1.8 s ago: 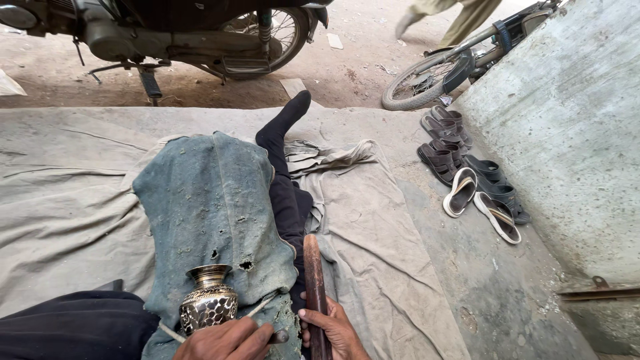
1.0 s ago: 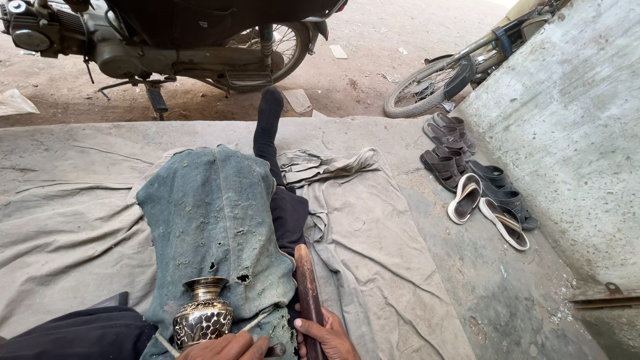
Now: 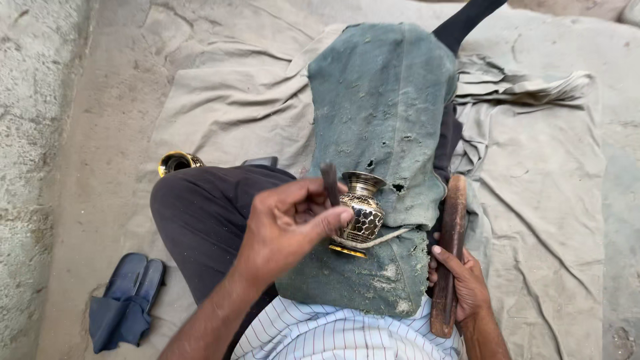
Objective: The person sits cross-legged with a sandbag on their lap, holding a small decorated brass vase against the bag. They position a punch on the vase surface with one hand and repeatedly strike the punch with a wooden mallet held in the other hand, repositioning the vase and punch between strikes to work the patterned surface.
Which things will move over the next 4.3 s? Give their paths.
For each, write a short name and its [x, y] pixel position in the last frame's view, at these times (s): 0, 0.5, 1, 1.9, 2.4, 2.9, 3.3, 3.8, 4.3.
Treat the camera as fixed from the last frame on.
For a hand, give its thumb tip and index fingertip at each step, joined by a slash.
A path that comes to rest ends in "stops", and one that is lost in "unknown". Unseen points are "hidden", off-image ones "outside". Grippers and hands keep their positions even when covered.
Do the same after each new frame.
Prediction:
wooden mallet stick: [449, 255] [501, 222] [542, 170] [495, 200] [499, 197] [507, 193] [507, 197] [571, 205] [531, 168]
metal punch: [331, 186] [382, 166] [402, 176] [398, 175] [396, 176] [395, 175] [395, 175] [393, 176] [400, 168]
left hand: [347, 219]/[344, 196] [380, 193]/[383, 155] [391, 200]/[402, 165] [390, 200]/[398, 165] [388, 200]/[395, 166] [388, 199]/[397, 163] [387, 200]/[396, 164] [384, 202]/[394, 166] [392, 194]/[401, 158]
right hand: [434, 250]/[435, 239] [467, 259]/[480, 227] [516, 243]/[520, 224] [526, 237]/[520, 211] [522, 234]/[523, 206] [538, 237]/[538, 208] [533, 238]/[533, 218] [535, 238]/[540, 222] [538, 241]/[536, 235]

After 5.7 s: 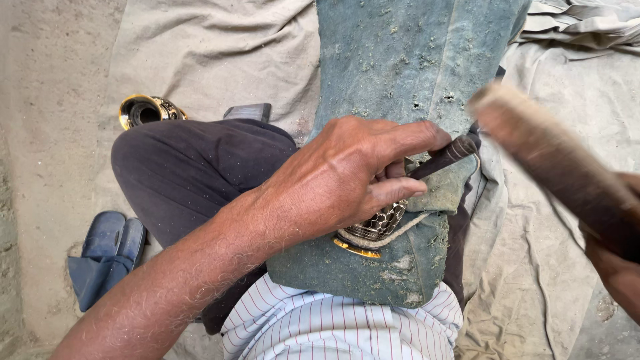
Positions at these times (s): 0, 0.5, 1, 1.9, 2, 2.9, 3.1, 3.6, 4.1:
wooden mallet stick: [558, 168] [618, 262] [508, 233] [454, 259] [452, 258] outside outside [583, 61] outside
metal punch: [443, 158] [438, 154] [339, 134] [392, 149] [384, 170] [387, 148] [394, 155] stops
left hand: [424, 198]/[448, 147] [421, 196]/[440, 147] [349, 173]/[341, 120] [392, 193]/[398, 150] [388, 211]/[389, 165] [395, 185]/[387, 144] [400, 192]/[392, 140] [398, 190]/[388, 145] [399, 193]/[391, 146]
right hand: [571, 233]/[589, 203] [567, 233]/[588, 203] [476, 264]/[495, 242] [444, 279]/[469, 243] [438, 283]/[471, 233] [556, 265]/[584, 247] [605, 224]/[626, 210] [626, 190]/outside [624, 186]/[638, 176]

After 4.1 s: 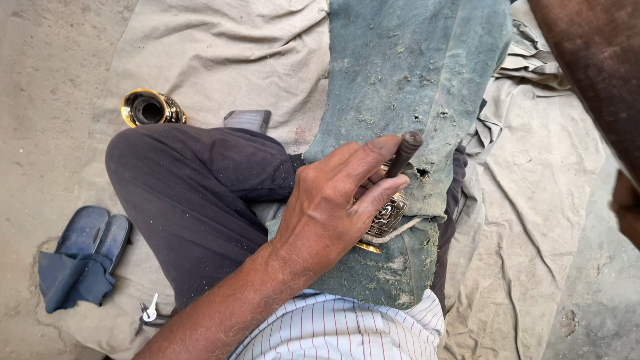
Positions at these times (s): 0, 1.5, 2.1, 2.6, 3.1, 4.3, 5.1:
wooden mallet stick: [598, 70] [538, 123] [512, 135] [523, 135] [554, 143] [599, 117] [464, 150]
metal punch: [402, 156] [411, 162] [413, 162] [420, 171] [411, 160] [413, 164] [418, 171]
left hand: [403, 189]/[399, 146] [405, 196]/[409, 148] [405, 197]/[415, 149] [410, 201]/[423, 157] [410, 188]/[407, 145] [411, 193]/[409, 149] [416, 196]/[421, 151]
right hand: [582, 206]/[593, 198] [563, 201]/[573, 188] [556, 206]/[559, 169] [567, 222]/[571, 200] [570, 229]/[579, 212] [572, 203]/[571, 165] [542, 209]/[542, 168]

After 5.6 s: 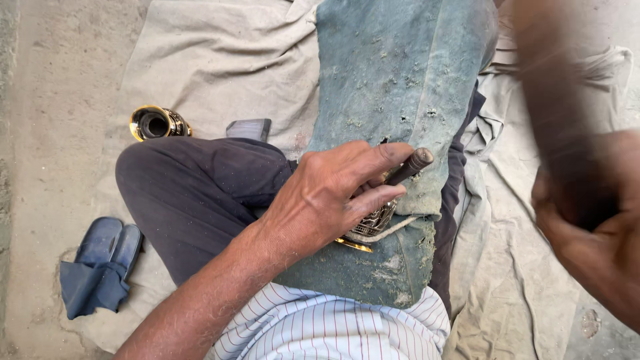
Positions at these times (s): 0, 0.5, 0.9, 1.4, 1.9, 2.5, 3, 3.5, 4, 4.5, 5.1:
wooden mallet stick: [560, 115] [550, 189] [621, 157] [539, 205] [622, 209] [541, 196] [517, 165] [567, 266] [579, 240] [534, 266] [568, 274]
metal punch: [409, 168] [411, 172] [414, 174] [416, 179] [402, 180] [238, 159] [418, 159] [435, 182] [437, 188] [437, 210] [414, 164]
left hand: [402, 195]/[407, 151] [399, 199]/[415, 154] [400, 200]/[421, 157] [400, 204]/[427, 158] [386, 194]/[401, 155] [253, 174]/[242, 153] [405, 196]/[419, 147] [413, 206]/[443, 166] [416, 210]/[450, 175] [406, 222]/[443, 202] [404, 193]/[413, 151]
right hand: [533, 205]/[538, 165] [602, 250]/[600, 231] [583, 244]/[589, 235] [572, 251]/[580, 222] [549, 248]/[576, 221] [428, 245]/[440, 235] [443, 250]/[453, 235] [493, 278]/[513, 261] [503, 290]/[517, 277] [477, 304]/[500, 294] [520, 273]/[541, 245]

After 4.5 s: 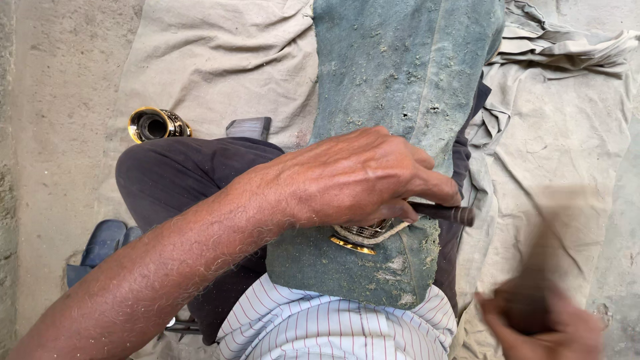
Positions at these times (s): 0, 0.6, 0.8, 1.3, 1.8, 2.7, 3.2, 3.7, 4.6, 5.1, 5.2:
wooden mallet stick: [545, 265] [581, 274] [557, 200] [631, 127] [592, 161] [420, 265] [418, 262] [420, 265] [515, 248] [562, 215] [542, 219]
metal punch: [442, 212] [418, 165] [420, 168] [416, 166] [387, 177] hidden hidden hidden [395, 182] [435, 188] [443, 199]
left hand: [410, 224]/[449, 204] [407, 195]/[416, 151] [406, 196]/[417, 149] [404, 196]/[417, 149] [372, 208]/[382, 163] [472, 311]/[470, 271] unknown
right hand: [485, 304]/[509, 294] [530, 272]/[552, 243] [548, 264]/[558, 232] [566, 245]/[573, 199] [576, 271]/[620, 197] [396, 264]/[415, 249] [395, 258]/[413, 246] [394, 258]/[415, 251] [441, 265]/[448, 262] [504, 264]/[516, 249] [514, 257]/[523, 238]

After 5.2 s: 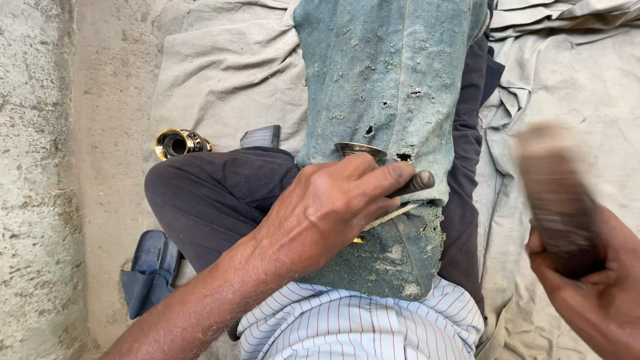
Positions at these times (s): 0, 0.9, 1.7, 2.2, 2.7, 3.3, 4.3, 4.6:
wooden mallet stick: [558, 200] [504, 200] [521, 185] [557, 187] [568, 231] [566, 183] [569, 135] [628, 135]
metal punch: [413, 184] [410, 184] [415, 180] [413, 182] [411, 177] [384, 161] [343, 161] [354, 178]
left hand: [397, 209]/[411, 172] [393, 210]/[409, 169] [395, 203]/[412, 164] [393, 209]/[412, 168] [395, 203]/[411, 168] [376, 190]/[383, 144] [344, 194]/[344, 149] [350, 205]/[353, 164]
right hand: [531, 246]/[537, 223] [534, 233]/[544, 208] [517, 228]/[524, 198] [526, 241]/[539, 213] [528, 223]/[543, 182] [508, 241]/[524, 212] [522, 218]/[541, 196] [611, 217]/[617, 190]

